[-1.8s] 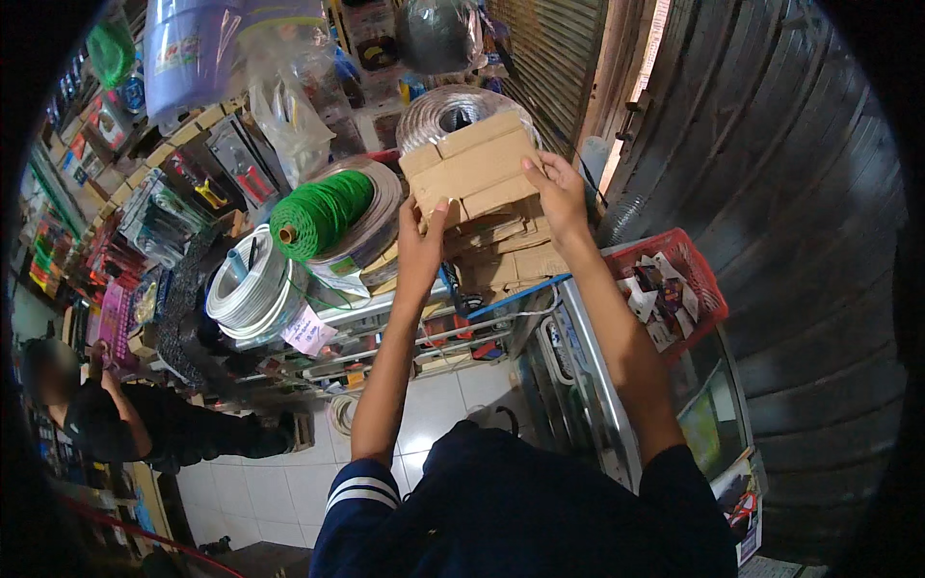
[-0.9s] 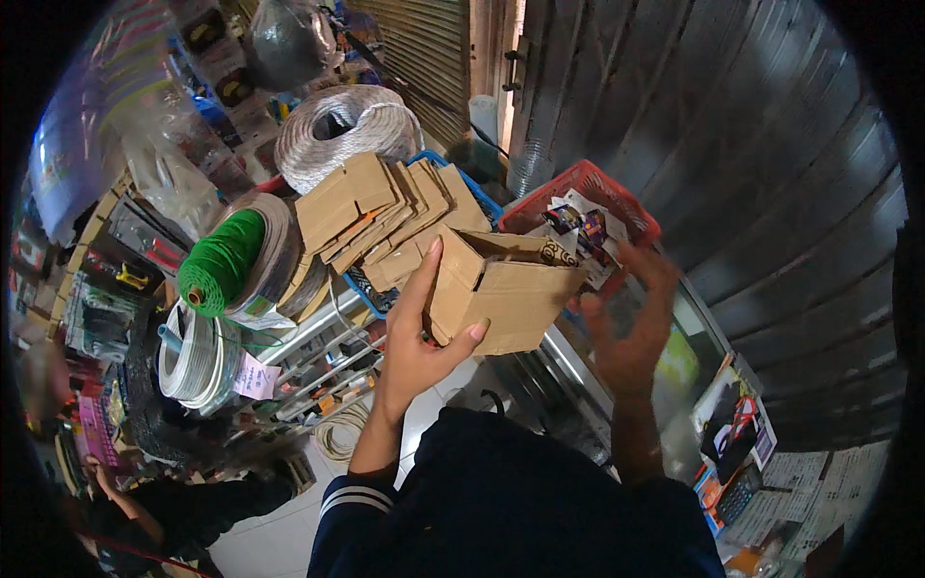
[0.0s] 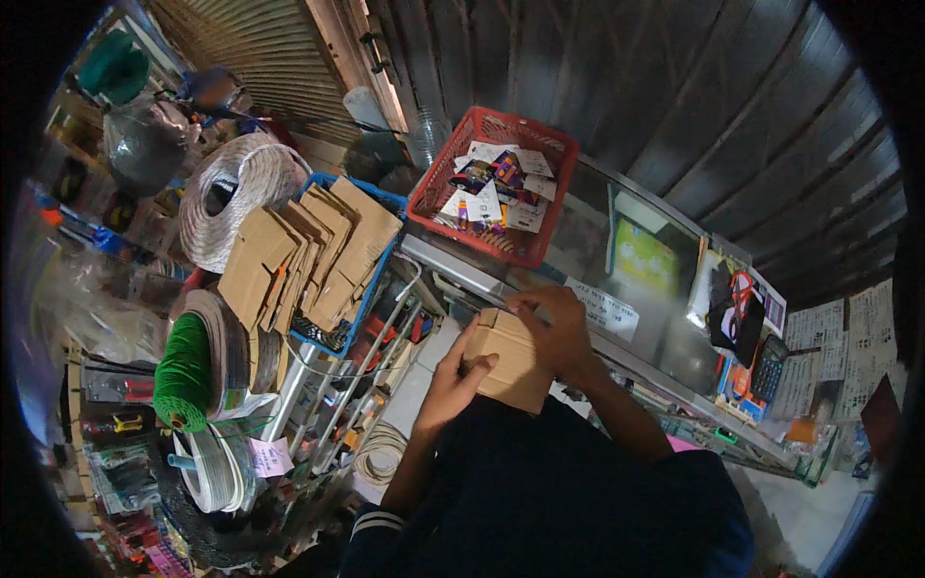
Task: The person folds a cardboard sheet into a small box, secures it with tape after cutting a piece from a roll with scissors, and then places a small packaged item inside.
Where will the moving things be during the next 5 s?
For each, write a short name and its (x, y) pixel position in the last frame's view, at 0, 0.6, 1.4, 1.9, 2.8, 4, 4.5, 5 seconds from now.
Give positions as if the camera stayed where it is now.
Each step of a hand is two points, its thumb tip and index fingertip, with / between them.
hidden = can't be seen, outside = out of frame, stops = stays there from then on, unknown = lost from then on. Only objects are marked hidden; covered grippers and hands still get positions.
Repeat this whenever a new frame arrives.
small brown cardboard box: (510, 360) (450, 361) (408, 389) (394, 379) (433, 379) (413, 381) (481, 362) (542, 382)
left hand: (492, 359)/(475, 317) (425, 363)/(408, 333) (375, 398)/(359, 359) (360, 389)/(342, 340) (401, 399)/(382, 376) (375, 388)/(332, 358) (440, 352)/(422, 318) (483, 344)/(492, 345)
right hand: (514, 309)/(515, 297) (477, 289)/(478, 281) (462, 275)/(455, 281) (454, 283)/(447, 291) (456, 341)/(455, 335) (463, 270)/(469, 256) (494, 344)/(491, 309) (556, 362)/(558, 337)

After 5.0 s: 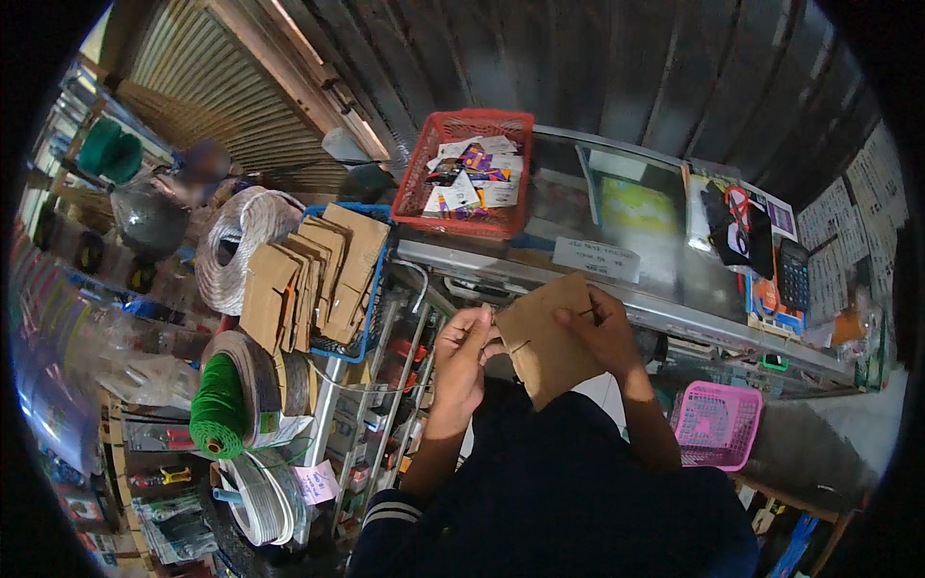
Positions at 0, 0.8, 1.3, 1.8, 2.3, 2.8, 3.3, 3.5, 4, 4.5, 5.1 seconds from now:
small brown cardboard box: (551, 338) (589, 356) (590, 359) (603, 320) (576, 273) (559, 295) (593, 301) (623, 287) (645, 315) (626, 305) (637, 287)
left hand: (481, 313)/(491, 313) (435, 258)/(429, 259) (455, 267)/(452, 259) (517, 305)/(514, 276) (560, 295)/(535, 254) (492, 288)/(477, 258) (578, 321)/(544, 254) (607, 320)/(585, 239) (606, 331)/(622, 268) (597, 330)/(621, 296) (617, 324)/(608, 278)
right hand: (558, 314)/(557, 292) (604, 332)/(603, 320) (606, 336)/(605, 324) (629, 299)/(628, 281) (602, 286)/(619, 226) (611, 296)/(607, 284) (649, 299)/(649, 282) (664, 300)/(682, 273) (666, 347)/(700, 326) (649, 321)/(650, 302) (679, 294)/(681, 256)

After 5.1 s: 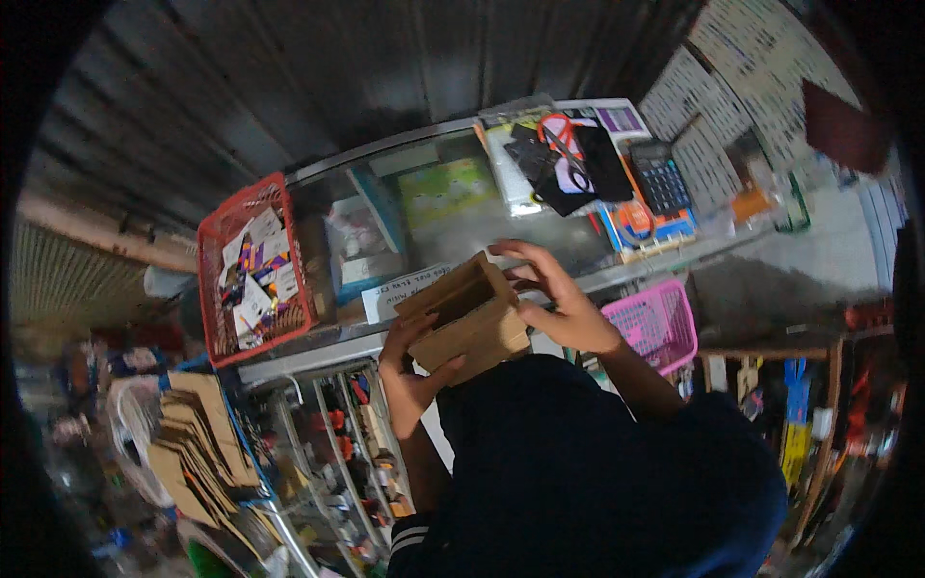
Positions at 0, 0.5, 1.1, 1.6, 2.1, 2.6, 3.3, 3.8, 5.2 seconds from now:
small brown cardboard box: (462, 318) (511, 315) (507, 325) (506, 342) (431, 325) (378, 370) (407, 343) (534, 326) (433, 407)
left hand: (464, 361)/(430, 317) (525, 353)/(485, 317) (519, 367)/(490, 337) (507, 381)/(460, 365) (395, 372)/(406, 320) (401, 404)/(397, 348) (404, 419)/(388, 362) (515, 389)/(447, 382) (465, 419)/(443, 454)
right hand: (512, 309)/(498, 258) (535, 281)/(525, 268) (522, 261)/(498, 261) (544, 257)/(504, 240) (512, 322)/(498, 296) (511, 353)/(497, 331) (546, 313)/(533, 291) (627, 277)/(574, 225) (456, 342)/(456, 331)

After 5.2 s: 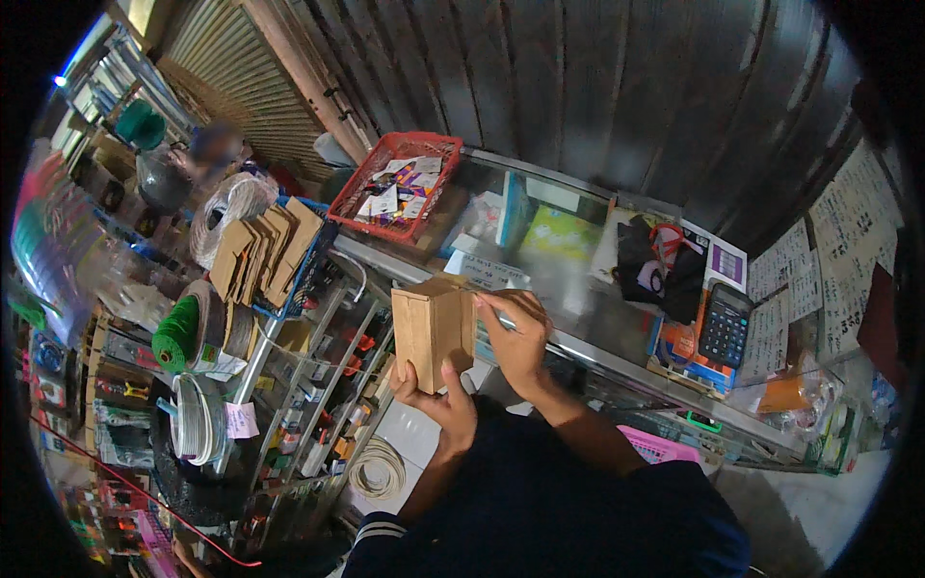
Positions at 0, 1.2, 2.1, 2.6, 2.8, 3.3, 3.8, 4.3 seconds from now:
small brown cardboard box: (434, 332) (374, 340) (353, 358) (351, 355) (352, 348) (371, 315) (413, 334) (454, 344)
left hand: (445, 365)/(411, 368) (370, 356)/(365, 364) (341, 371)/(339, 380) (339, 373)/(333, 378) (333, 378)/(320, 380) (356, 351)/(359, 347) (402, 358)/(401, 361) (444, 368)/(426, 358)
right hand: (482, 305)/(487, 297) (390, 312)/(389, 308) (382, 286)/(388, 288) (373, 259)/(376, 251) (372, 257)/(378, 247) (396, 298)/(397, 274) (436, 305)/(434, 275) (457, 328)/(480, 287)

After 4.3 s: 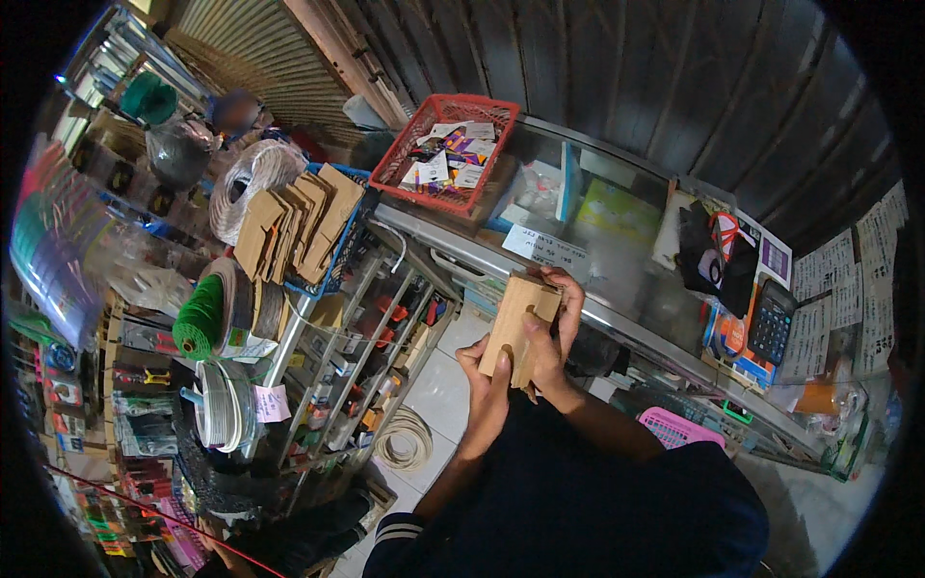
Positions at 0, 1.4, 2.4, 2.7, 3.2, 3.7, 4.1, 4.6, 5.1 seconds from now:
small brown cardboard box: (520, 331) (524, 307) (550, 234) (545, 234) stops
roll of clear tape: (728, 334) (728, 334) (728, 334) (728, 334) (728, 334) (728, 334) (727, 336) (733, 346) (623, 325)
left hand: (507, 355)/(483, 343) (530, 352)/(493, 291) (544, 257)/(538, 217) (548, 254)/(549, 217) (543, 253)/(548, 218) (545, 254)/(545, 209) (564, 264)/(563, 214) (601, 313)/(606, 272) (595, 331)/(597, 293)
right hand: (529, 316)/(553, 271) (550, 331)/(570, 286) (551, 266)/(560, 213) (548, 263)/(566, 213) (544, 265)/(557, 227) (672, 324)/(681, 301) (719, 354)/(723, 344) (734, 365)/(735, 357) (633, 369)/(625, 357)

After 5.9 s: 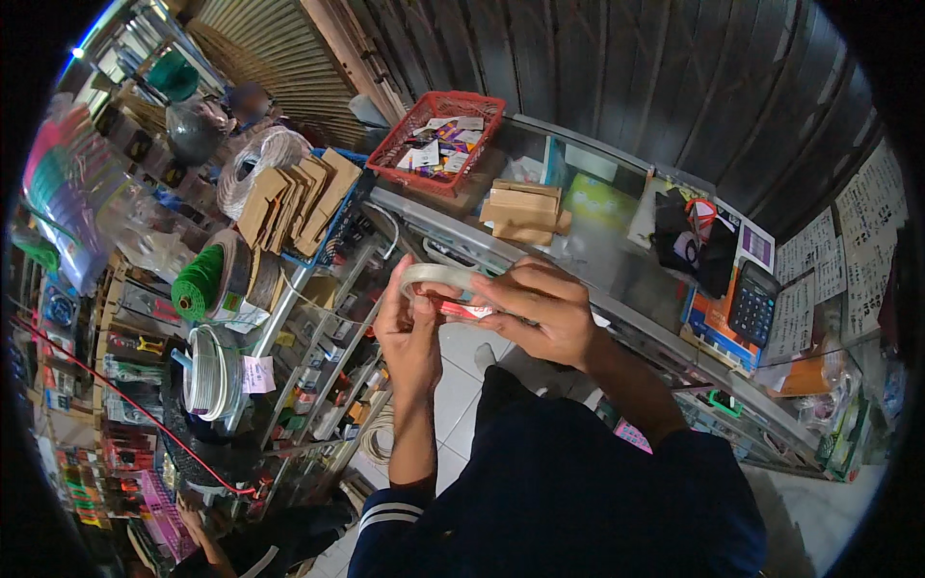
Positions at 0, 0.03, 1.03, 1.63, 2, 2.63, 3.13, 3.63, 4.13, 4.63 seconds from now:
roll of clear tape: (447, 290) (447, 289) (489, 262) (512, 289) (520, 297) (494, 308) (488, 319) (495, 289) (462, 261) (436, 244)
left hand: (424, 300)/(402, 256) (425, 300)/(406, 254) (469, 280)/(483, 255) (484, 296)/(472, 258) (493, 295)/(493, 264) (468, 296)/(472, 274) (468, 309)/(469, 290) (492, 295)/(480, 276) (451, 257)/(451, 248) (433, 234)/(429, 225)
right hand: (483, 327)/(471, 279) (482, 326)/(474, 276) (498, 309)/(497, 262) (523, 296)/(517, 251) (528, 290)/(523, 260) (514, 317)/(502, 280) (536, 220)/(549, 187) (513, 278)/(501, 275) (491, 257)/(477, 267) (458, 244)/(449, 259)

